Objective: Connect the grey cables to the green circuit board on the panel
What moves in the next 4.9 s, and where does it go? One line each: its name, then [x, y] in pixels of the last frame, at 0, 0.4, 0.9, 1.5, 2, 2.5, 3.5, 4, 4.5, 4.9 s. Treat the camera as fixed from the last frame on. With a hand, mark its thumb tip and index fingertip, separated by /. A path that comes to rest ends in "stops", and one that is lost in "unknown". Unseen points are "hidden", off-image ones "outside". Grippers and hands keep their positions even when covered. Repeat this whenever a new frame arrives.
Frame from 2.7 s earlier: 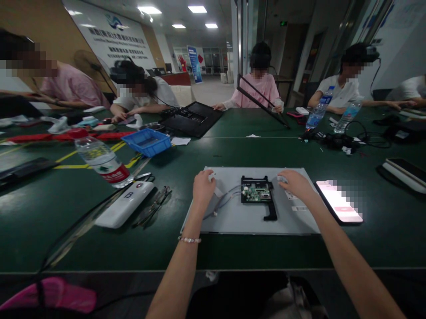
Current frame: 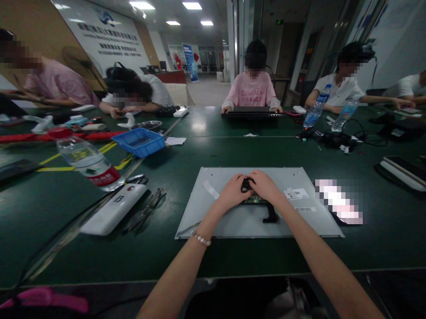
short white tape strip: hidden hidden hidden hidden [287, 190] [287, 192] [278, 190] [271, 194] stops
left hand: [252, 192]/[251, 177] [252, 191]/[250, 178] [252, 191]/[250, 177] [251, 192]/[243, 169] [253, 192]/[243, 168] [252, 191]/[243, 170] [253, 184]/[259, 174] [266, 200]/[272, 190] [266, 200]/[272, 195] [266, 200]/[271, 197]
right hand: [252, 180]/[247, 179] [252, 180]/[248, 180] [253, 179]/[247, 179] [256, 176]/[249, 172] [291, 187]/[286, 183] [291, 190]/[287, 188] [283, 188]/[281, 188] [274, 192]/[274, 192] stops

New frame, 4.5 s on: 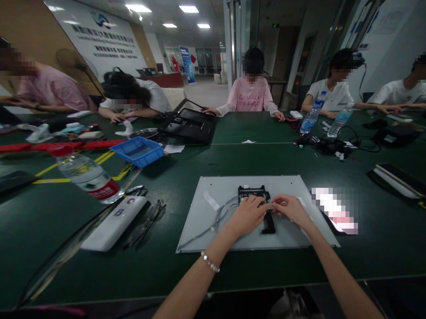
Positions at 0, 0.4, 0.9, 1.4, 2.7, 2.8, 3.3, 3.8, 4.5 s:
long white tape strip: [212, 200] [212, 200] [212, 200] [212, 200] [212, 201] [213, 202] [222, 212] [225, 218] [224, 217]
left hand: [266, 213]/[271, 208] [266, 213]/[271, 209] [266, 213]/[270, 209] [266, 213]/[271, 209] [208, 196]/[212, 191] [207, 194]/[210, 192] [215, 200]/[219, 198] [223, 217]/[227, 211] [225, 221]/[222, 207]
right hand: [272, 205]/[272, 204] [273, 206]/[271, 205] [275, 207]/[271, 206] [274, 208]/[270, 206] [278, 203]/[274, 202] [279, 203]/[274, 202] [264, 207]/[254, 201] [231, 243]/[224, 227] [224, 271]/[225, 231]

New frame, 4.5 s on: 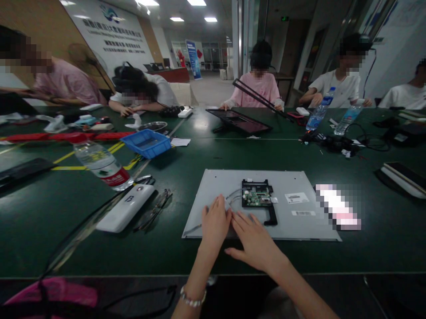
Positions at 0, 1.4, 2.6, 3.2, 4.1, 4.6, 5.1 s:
long white tape strip: [227, 206] [221, 196] stops
small white tape piece: [250, 180] [250, 180] [250, 180] [250, 180] [282, 186] [282, 182] [259, 175]
small white tape piece: [266, 182] [266, 182] [273, 172] [275, 183] hidden hidden hidden
short white tape strip: [274, 199] [288, 197] stops
left hand: [228, 209]/[226, 196] [219, 205]/[223, 205] [273, 176]/[273, 178] [275, 187]/[275, 184] [256, 200]/[253, 177] [257, 200]/[251, 177] [256, 201]/[249, 176]
right hand: [227, 254]/[228, 218] [291, 194]/[290, 193] [295, 195]/[292, 186] [295, 195]/[292, 188] [287, 189]/[284, 192] [284, 183]/[282, 184] [260, 176]/[256, 175]

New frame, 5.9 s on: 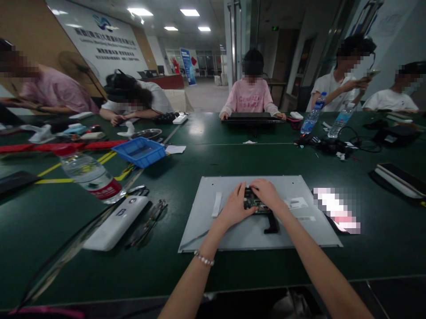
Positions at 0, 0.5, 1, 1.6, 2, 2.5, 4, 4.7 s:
small white tape piece: hidden hidden hidden hidden [277, 187] [278, 187] [263, 183] [261, 188]
right hand: [253, 187]/[249, 188] [252, 188]/[250, 190] [253, 188]/[250, 190] [261, 183]/[257, 183] [283, 189]/[278, 188] [287, 199]/[284, 192] [264, 186]/[261, 186] [261, 188]/[259, 190]

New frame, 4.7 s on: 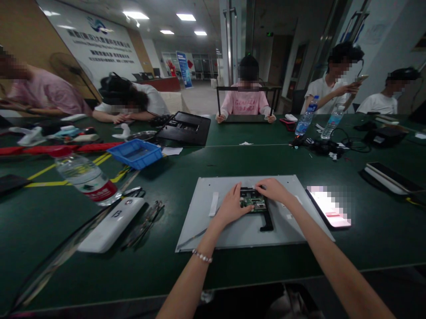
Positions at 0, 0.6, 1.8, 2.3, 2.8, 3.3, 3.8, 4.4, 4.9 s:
long white tape strip: [214, 204] [214, 204] [214, 204] [214, 204] [214, 204] [214, 204] [214, 204] [215, 202] [205, 187]
short white tape strip: hidden hidden [284, 200] [281, 200] [268, 203] [268, 202] [270, 202] stops
left hand: [252, 207]/[242, 183] [252, 207]/[241, 183] [253, 206]/[248, 181] [254, 205]/[263, 192] [263, 209]/[270, 202] [265, 212]/[269, 206] [259, 204]/[265, 193] [216, 198]/[220, 192] [206, 184]/[206, 183]
right hand: [257, 188]/[255, 189] [256, 188]/[254, 190] [287, 197]/[284, 194] [284, 197]/[281, 196] [272, 202]/[270, 201] [272, 203]/[269, 201] [277, 202]/[273, 199] [278, 203]/[272, 201] [284, 200]/[277, 198]

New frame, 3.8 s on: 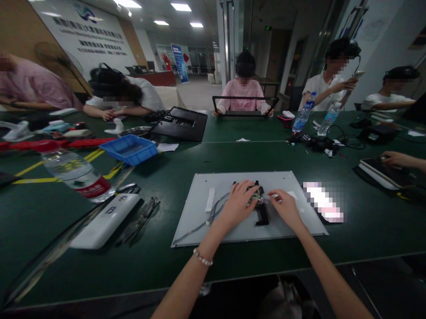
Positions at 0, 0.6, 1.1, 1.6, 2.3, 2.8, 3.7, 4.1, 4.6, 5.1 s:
long white tape strip: [210, 199] [211, 199] [200, 183] [219, 207] [220, 210] [219, 210] [222, 209] [216, 201] [216, 202] [208, 200]
short white tape strip: [266, 198] [266, 201] [266, 201] [266, 201] [266, 201] [266, 201] [266, 201] [266, 197] [266, 197] [279, 197]
left hand: [255, 200]/[260, 189] [211, 194]/[216, 188] [201, 181]/[202, 180] [213, 198]/[213, 195] [218, 211]/[220, 203] [221, 211]/[219, 199] [218, 208]/[219, 199] [227, 217]/[229, 213] [224, 213]/[227, 215] [211, 213]/[213, 215]
right hand: [272, 198]/[268, 196] [274, 199]/[268, 197] [279, 196]/[273, 194] [231, 227]/[222, 212] [220, 248]/[218, 221] [223, 249]/[221, 225] [267, 211]/[262, 204] [270, 203]/[265, 195] [268, 202]/[263, 196] [284, 195]/[281, 193]

